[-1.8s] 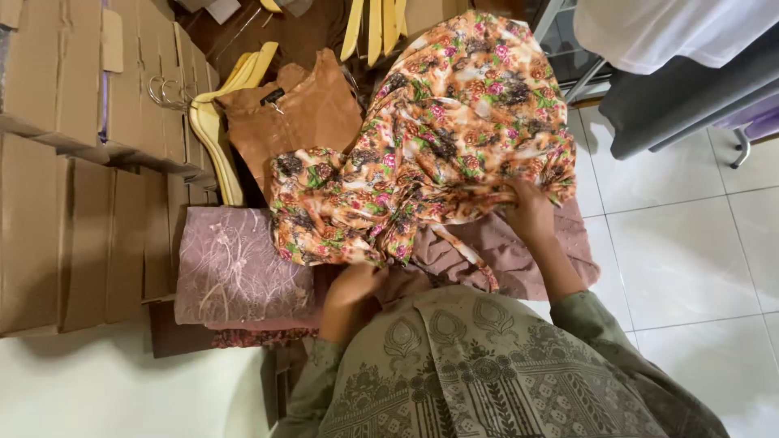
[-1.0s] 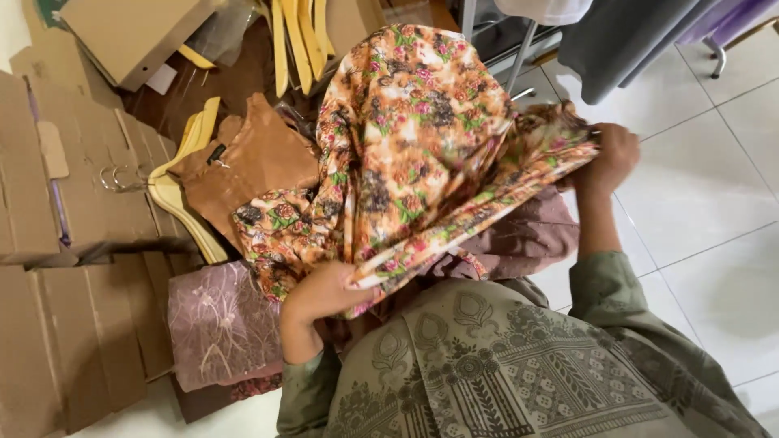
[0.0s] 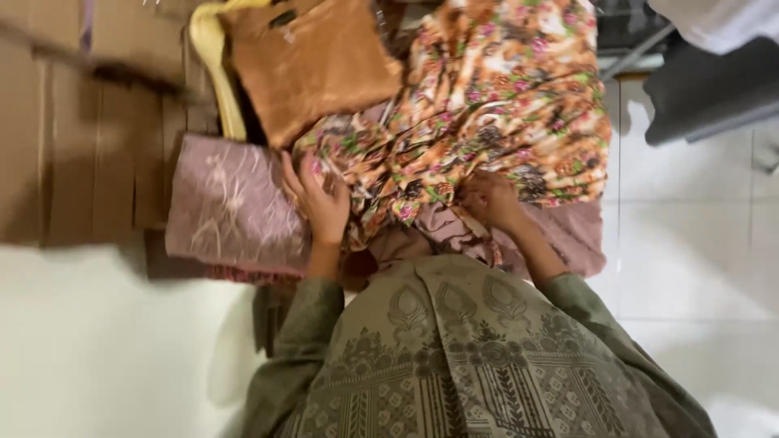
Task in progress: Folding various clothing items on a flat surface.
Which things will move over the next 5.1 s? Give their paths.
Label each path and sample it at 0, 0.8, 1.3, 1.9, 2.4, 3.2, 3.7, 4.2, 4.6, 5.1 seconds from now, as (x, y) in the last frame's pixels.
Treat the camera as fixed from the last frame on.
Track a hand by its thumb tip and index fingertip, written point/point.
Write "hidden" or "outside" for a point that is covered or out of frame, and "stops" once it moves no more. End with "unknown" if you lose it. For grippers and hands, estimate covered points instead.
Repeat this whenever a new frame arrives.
orange floral dress: (481, 128) (460, 125) (444, 126) (460, 119) (331, 123) (393, 112) (379, 117) (381, 115) (381, 94) (386, 92)
left hand: (340, 175)/(311, 151) (346, 185)/(307, 162) (387, 196)/(349, 147) (426, 216)/(421, 185) (200, 150)/(149, 157) (362, 223)/(363, 219) (351, 252)/(349, 230) (318, 242)/(339, 224) (313, 156)/(267, 109) (254, 123)/(245, 113)
right hand: (469, 196)/(467, 189) (443, 217)/(440, 210) (437, 192)/(432, 168) (508, 158)/(458, 137) outside (509, 171)/(500, 164) (508, 182)/(506, 160) (410, 168)/(397, 149) (444, 141)/(447, 122) (456, 145)/(462, 143)

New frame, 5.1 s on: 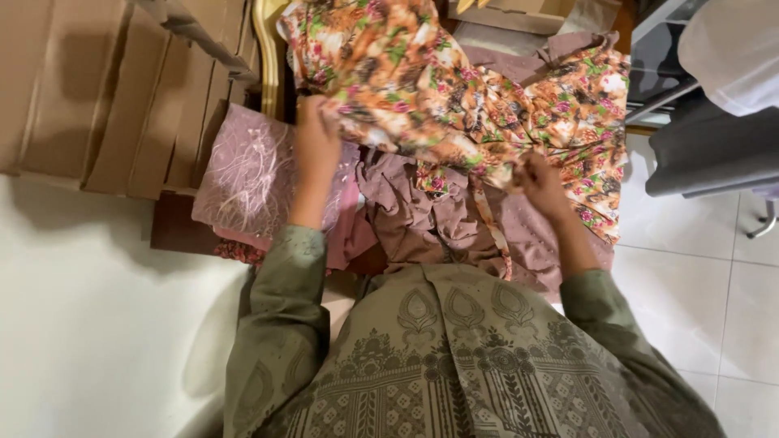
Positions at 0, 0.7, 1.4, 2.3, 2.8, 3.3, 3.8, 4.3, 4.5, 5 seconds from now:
orange floral dress: (463, 107) (469, 106) (486, 127) (483, 110) (523, 130) (514, 138) (489, 184) (490, 198) (490, 196) (491, 182)
left hand: (331, 112)/(325, 101) (447, 145)/(463, 96) (391, 104)/(398, 82) (402, 191)/(389, 161) (423, 199)/(414, 170) (423, 165)/(422, 162) (397, 245)/(385, 228) (375, 252)/(386, 239) (360, 250)/(367, 236) (361, 233)/(367, 225)
right hand: (514, 171)/(517, 170) (562, 166)/(564, 154) (651, 130)/(700, 111) (689, 217)/(690, 215) (515, 201)/(523, 180) (524, 182)/(525, 171) (520, 264)/(513, 259) (449, 161)/(458, 148) (460, 177)/(469, 163) (561, 247)/(573, 227)

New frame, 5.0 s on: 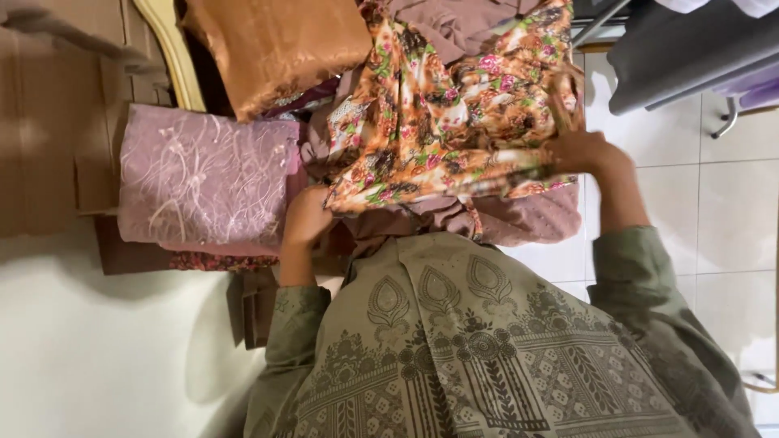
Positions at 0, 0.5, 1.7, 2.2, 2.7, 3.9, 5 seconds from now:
orange floral dress: (456, 122) (452, 138) (446, 129) (442, 132) (438, 124) (445, 142) (447, 138)
left hand: (330, 206)/(335, 196) (312, 218)/(318, 208) (346, 206)/(338, 185) (331, 122)/(325, 110) (342, 184)/(328, 161) (335, 202)/(331, 187) (341, 186)/(345, 172)
right hand: (542, 178)/(552, 153) (474, 82)/(478, 53) (508, 37)/(480, 42) (504, 114)/(476, 92) (483, 142)/(501, 135) (500, 123)/(510, 116) (582, 166)/(588, 161)

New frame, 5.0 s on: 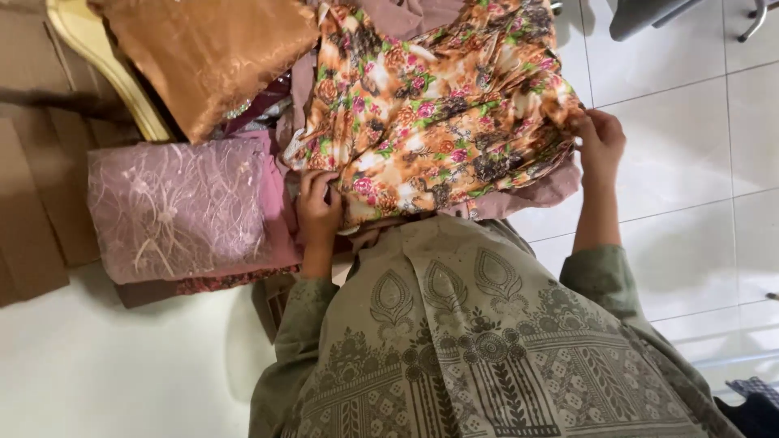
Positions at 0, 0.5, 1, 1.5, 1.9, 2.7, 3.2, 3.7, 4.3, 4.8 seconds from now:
orange floral dress: (432, 119) (450, 122) (441, 129) (459, 133) (465, 132) (472, 133) (467, 133) (466, 128) (486, 140) (487, 142)
left hand: (332, 190)/(333, 176) (390, 198)/(388, 188) (383, 196)/(382, 192) (374, 199)/(373, 196) (373, 200)/(372, 196) (373, 202)/(373, 198) (376, 202)/(374, 199) (427, 131)/(433, 117) (422, 87)/(428, 78) (380, 132)/(390, 116)
right hand: (582, 121)/(588, 114) (658, 75)/(664, 70) (569, 145)/(561, 166) (620, 194)/(630, 203) (547, 139)/(549, 93) (589, 79)/(585, 71) (603, 119)/(603, 108) (536, 32)/(512, 2) (595, 83)/(611, 77) (672, 125)/(681, 125)

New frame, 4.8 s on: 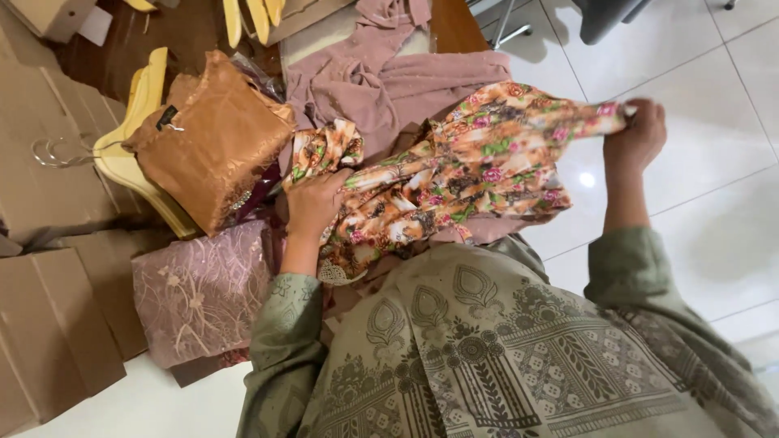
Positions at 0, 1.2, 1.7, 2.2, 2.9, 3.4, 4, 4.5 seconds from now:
orange floral dress: (444, 173) (412, 176) (415, 185) (416, 186) (409, 177) (399, 190) (408, 182) (421, 172)
left hand: (344, 189)/(349, 173) (278, 169)/(273, 159) (295, 200)/(288, 186) (309, 207)/(317, 189) (280, 175)/(285, 169) (301, 188)/(309, 172) (274, 193)/(278, 176) (336, 186)/(333, 180)
right hand: (621, 111)/(628, 110) (503, 87)/(502, 85) (405, 185)/(397, 159) (372, 238)/(346, 231) (403, 218)/(387, 194) (358, 229)/(346, 198) (399, 247)/(387, 252) (418, 189)/(413, 184)

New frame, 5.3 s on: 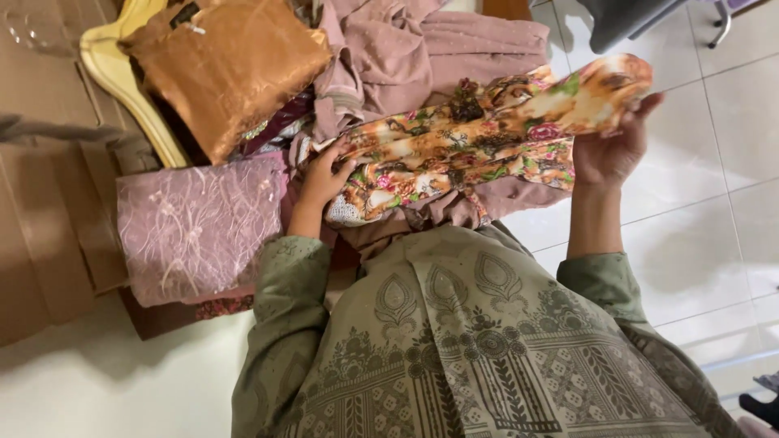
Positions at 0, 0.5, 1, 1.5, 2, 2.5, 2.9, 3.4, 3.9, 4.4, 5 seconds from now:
orange floral dress: (463, 144) (454, 156) (452, 159) (465, 156) (471, 160) (463, 159) (459, 159) (449, 150) (438, 147) (496, 146) (462, 118)
left hand: (354, 161)/(346, 143) (349, 156)/(345, 155) (345, 155)/(342, 151) (342, 155)/(341, 143) (339, 155)/(339, 144) (336, 155)/(335, 143) (343, 159)/(340, 150) (303, 166)/(288, 155) (338, 188)/(328, 184) (387, 167)/(394, 157) (417, 187)/(410, 174)
right hand: (610, 119)/(637, 92) (486, 99)/(491, 91) (625, 37)/(617, 39) (656, 67)/(688, 39) (703, 44)/(707, 40) outside/(762, 115) (596, 133)/(614, 119) (414, 192)/(419, 142) (391, 207)/(391, 138) (437, 149)/(435, 136) (410, 87)/(380, 79)

